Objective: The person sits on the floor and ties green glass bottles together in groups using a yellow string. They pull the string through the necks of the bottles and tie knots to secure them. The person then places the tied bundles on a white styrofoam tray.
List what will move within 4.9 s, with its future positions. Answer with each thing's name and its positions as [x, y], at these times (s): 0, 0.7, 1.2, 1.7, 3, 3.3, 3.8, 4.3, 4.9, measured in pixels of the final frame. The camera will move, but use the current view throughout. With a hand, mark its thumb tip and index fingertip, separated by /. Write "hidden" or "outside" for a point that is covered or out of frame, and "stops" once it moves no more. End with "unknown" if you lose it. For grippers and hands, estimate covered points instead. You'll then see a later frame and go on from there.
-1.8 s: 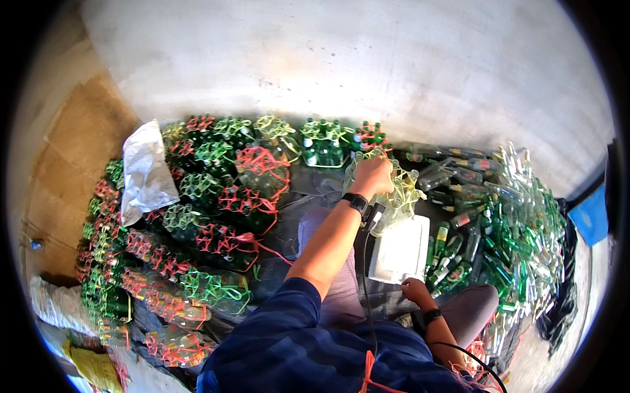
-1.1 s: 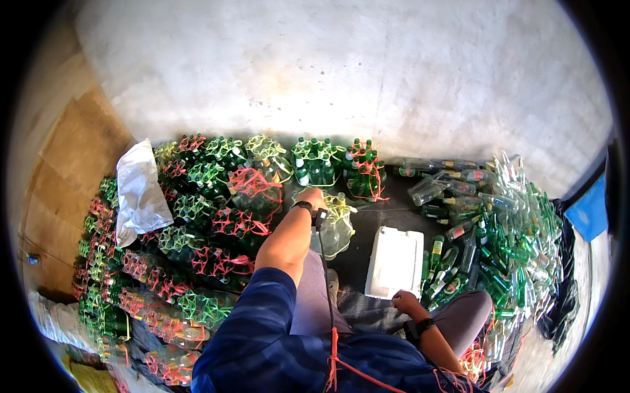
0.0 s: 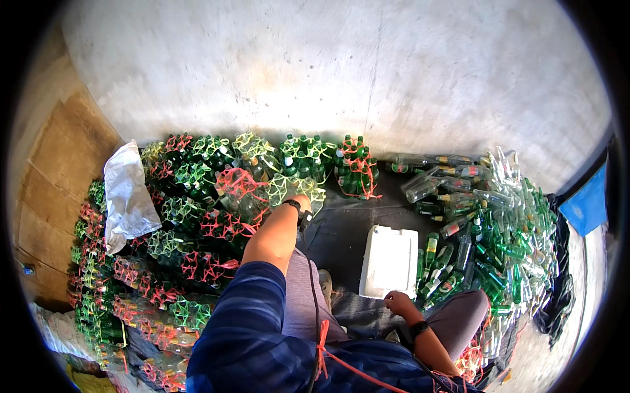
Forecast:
left hand: [302, 212]/[299, 208] [301, 203]/[299, 203] [339, 193]/[337, 193] [399, 266]/[404, 260] [449, 235]/[451, 224] [427, 257]/[431, 247] [437, 250]/[441, 239] [457, 226]/[460, 216] [435, 241]/[439, 233]
right hand: [384, 301]/[383, 301] [382, 302]/[382, 301] [380, 300]/[380, 300] [391, 307]/[392, 305] [385, 305]/[384, 303] [391, 308]/[390, 307] [393, 293]/[391, 292] [393, 307]/[397, 304] [427, 293]/[427, 295]

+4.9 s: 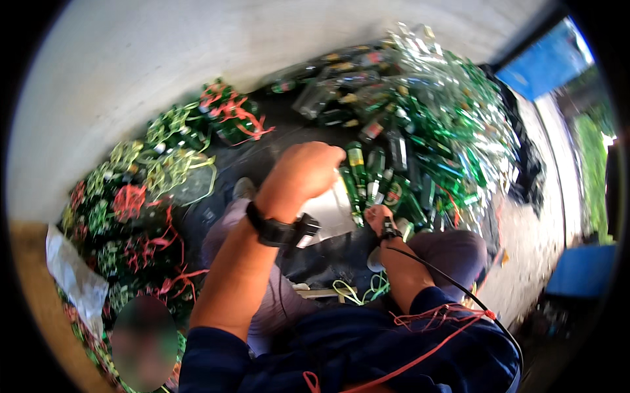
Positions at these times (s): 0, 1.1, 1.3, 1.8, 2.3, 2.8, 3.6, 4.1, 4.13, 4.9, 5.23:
green glass bottle: [375, 167] [378, 149] [364, 166] [324, 232] stops
left hand: [330, 175]/[333, 159] [322, 158]/[322, 151] [315, 156]/[316, 143] [316, 163]/[318, 148] [321, 164]/[322, 151] [320, 167]/[321, 153] [316, 167]/[319, 155] [320, 172]/[320, 158] [321, 172]/[321, 158] [322, 174]/[322, 162] [315, 168]/[321, 163]
right hand: [367, 205]/[368, 207] [396, 161]/[398, 178] [401, 168]/[404, 176] [339, 223]/[352, 220] [331, 224]/[342, 218] [323, 231]/[327, 219] [320, 234]/[326, 222] [356, 211]/[358, 206] [359, 206]/[361, 204] [350, 236]/[352, 232] [346, 218]/[347, 223]

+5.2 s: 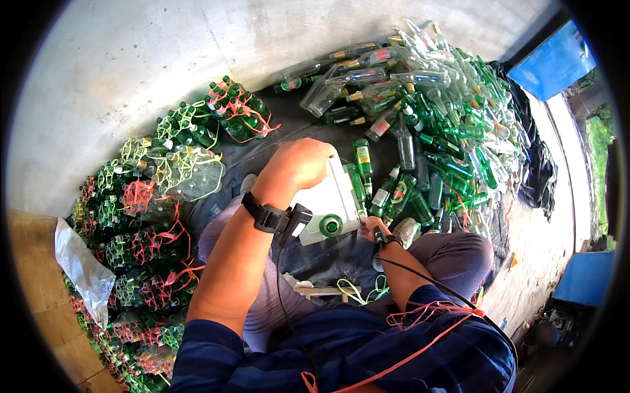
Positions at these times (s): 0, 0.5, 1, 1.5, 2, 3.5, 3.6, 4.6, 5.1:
green glass bottle: [356, 189] [357, 180] [366, 173] [339, 188] [330, 194] [324, 200] stops
left hand: [319, 164]/[327, 159] [320, 162]/[326, 150] [367, 169]/[373, 146] [348, 168]/[338, 160] [326, 190]/[324, 175] [320, 196]/[309, 189] [320, 196]/[310, 189] [328, 197]/[325, 180] [330, 178]/[328, 161]
right hand: [359, 217]/[359, 222] [375, 186]/[379, 195] [380, 146]/[391, 144] [372, 151]/[381, 142] [387, 167]/[393, 164] [389, 168]/[395, 163] [390, 166]/[396, 162] [401, 167]/[404, 164] [390, 180]/[393, 179]

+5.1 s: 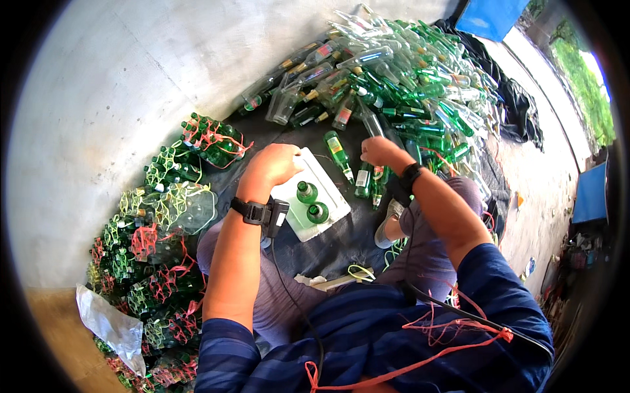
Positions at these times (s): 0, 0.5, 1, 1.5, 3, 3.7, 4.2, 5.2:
green glass bottle: [379, 180] [379, 180] [379, 180] [370, 170] [281, 155] [294, 164] [294, 172] [296, 174]
left hand: [301, 168]/[296, 155] [301, 165]/[299, 155] [300, 169]/[298, 157] [299, 161]/[300, 161] [312, 139]/[304, 133] [302, 155]/[290, 150] [301, 166]/[288, 157] [291, 171]/[286, 168]
right hand: [364, 158]/[367, 156] [376, 211]/[377, 211] [371, 216]/[371, 213] [373, 206]/[374, 204] [308, 129]/[307, 126] [322, 123]/[320, 117] [324, 125]/[324, 120] [326, 130]/[328, 126]

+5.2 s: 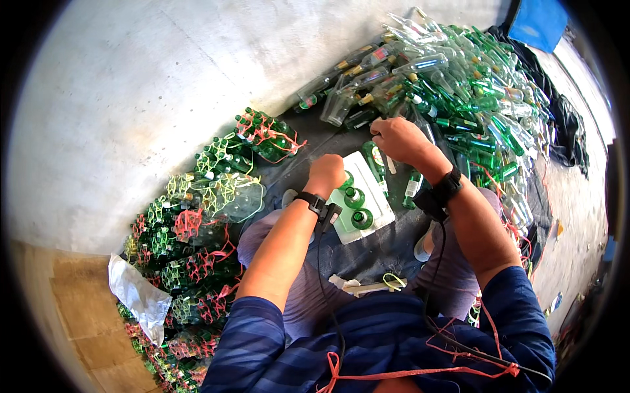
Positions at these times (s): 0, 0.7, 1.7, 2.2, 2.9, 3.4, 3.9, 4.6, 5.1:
left hand: [340, 174]/[336, 171] [340, 173]/[337, 173] [345, 164]/[341, 155] [334, 163]/[331, 148] [341, 161]/[340, 159] [354, 161]/[354, 160] [348, 172]/[349, 171] [351, 158]/[351, 159] [313, 139]/[312, 138]
right hand: [378, 139]/[380, 135] [377, 138]/[381, 136] [384, 141]/[386, 139] [385, 156]/[386, 153] [403, 187]/[404, 191] [404, 194]/[405, 196] [395, 199]/[396, 200] [388, 197]/[388, 191] [402, 158]/[406, 168]

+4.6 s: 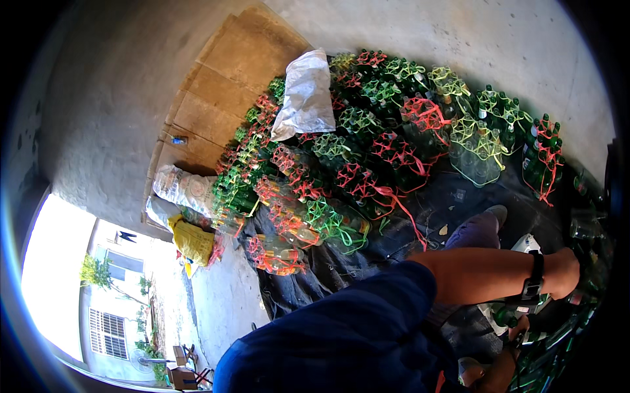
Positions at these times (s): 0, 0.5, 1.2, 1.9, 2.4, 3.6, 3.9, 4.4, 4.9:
green glass bottle with yellow label: hidden [551, 291] [574, 307] [572, 275] [561, 266] [548, 262] stops
left hand: [558, 288]/[557, 287] [578, 252]/[577, 248] [581, 276]/[586, 272] [583, 273]/[590, 264] [571, 262]/[573, 253] [551, 258]/[557, 246] [556, 259]/[557, 249] [554, 256]/[558, 250] [559, 250]/[567, 248]
right hand: [511, 309]/[516, 306] [546, 316]/[537, 323] unknown

